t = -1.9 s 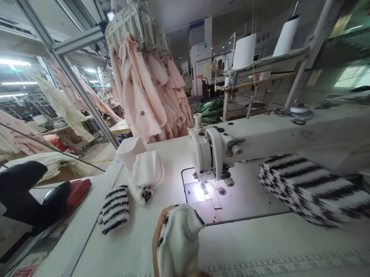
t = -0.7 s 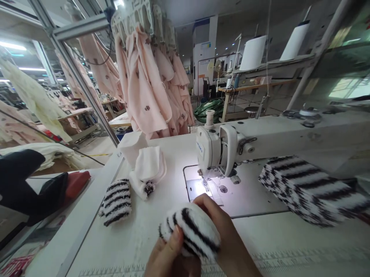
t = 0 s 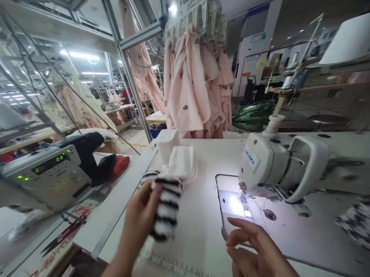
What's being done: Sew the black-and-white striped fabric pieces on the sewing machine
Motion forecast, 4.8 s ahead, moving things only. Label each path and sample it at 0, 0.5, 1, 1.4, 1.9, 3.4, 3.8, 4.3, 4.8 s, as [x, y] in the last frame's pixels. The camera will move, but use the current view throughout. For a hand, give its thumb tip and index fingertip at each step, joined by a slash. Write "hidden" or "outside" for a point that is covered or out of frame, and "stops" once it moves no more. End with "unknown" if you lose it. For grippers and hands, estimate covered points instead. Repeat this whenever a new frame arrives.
striped fabric piece with white lining: [166, 206] [156, 181] stops
black-and-white striped fabric piece: hidden hidden outside outside [256, 260] [232, 238] [230, 236] [235, 234] [245, 232]
white lining piece: [182, 161] [185, 162] [241, 242] [268, 238] hidden hidden hidden hidden hidden
left hand: [168, 189]/[170, 187] [182, 166]/[181, 167] [230, 226]/[224, 227] outside [255, 236]/[260, 238] [223, 209]/[221, 210] [221, 206]/[219, 208] [226, 210]/[232, 204] [238, 224]/[254, 214]

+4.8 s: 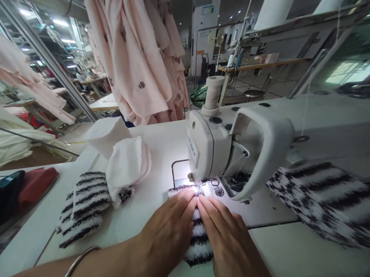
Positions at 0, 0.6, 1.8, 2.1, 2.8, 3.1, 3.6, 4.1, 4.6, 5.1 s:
black-and-white striped fabric piece: [195, 225] [196, 227] [196, 219] [191, 203] [188, 192] [185, 190] [193, 197] [187, 204] [197, 206] [195, 200]
left hand: [188, 221]/[202, 203] [185, 227]/[200, 215] [191, 246]/[203, 240] [186, 219]/[197, 216] [188, 204]/[193, 195] [183, 202]/[193, 197] [186, 208]/[194, 206] [178, 212]/[192, 213] [194, 214]/[200, 203] [197, 224]/[199, 227]
right hand: [222, 233]/[199, 207] [253, 246]/[208, 217] unknown

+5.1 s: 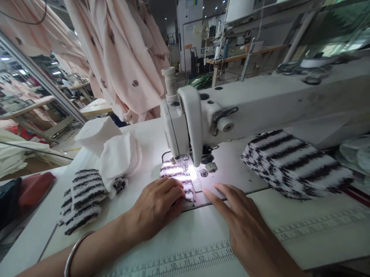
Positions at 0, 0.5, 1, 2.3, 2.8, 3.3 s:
black-and-white striped fabric piece: [180, 181] [178, 183] [173, 167] [152, 221] [156, 238] [161, 264]
left hand: [182, 199]/[184, 202] [183, 208]/[191, 203] [181, 189]/[187, 185] [146, 245]/[133, 206] unknown
right hand: [239, 217]/[206, 193] [221, 223]/[193, 199] [209, 194]/[189, 180] unknown

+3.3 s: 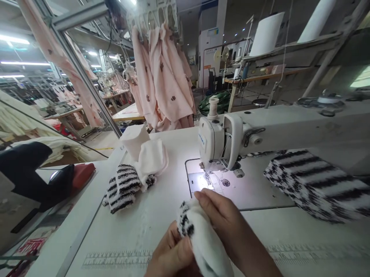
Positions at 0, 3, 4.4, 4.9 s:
black-and-white striped fabric piece: [201, 239] [123, 177] stops
black-and-white striped fabric piece: hidden [218, 228] [202, 224] [200, 219]
left hand: [192, 238]/[209, 238] [227, 215]/[229, 209] [198, 195]/[194, 199] [197, 194]/[193, 199]
right hand: [194, 194]/[206, 215] [242, 228]/[231, 203] [226, 232]/[211, 209] unknown

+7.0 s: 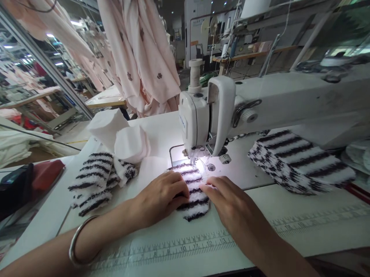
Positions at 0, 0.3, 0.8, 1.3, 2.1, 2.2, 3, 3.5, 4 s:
black-and-white striped fabric piece: [192, 191] [191, 188] [187, 174] [183, 165] [190, 171] [189, 171] [192, 179] [189, 173] [187, 172]
left hand: [187, 197]/[188, 198] [192, 208]/[199, 204] [184, 183]/[192, 181] [183, 172]/[189, 173] [185, 178]/[191, 177] [184, 175]/[191, 176] [188, 183]/[193, 175] [193, 193]/[195, 193] [194, 194]/[200, 193]

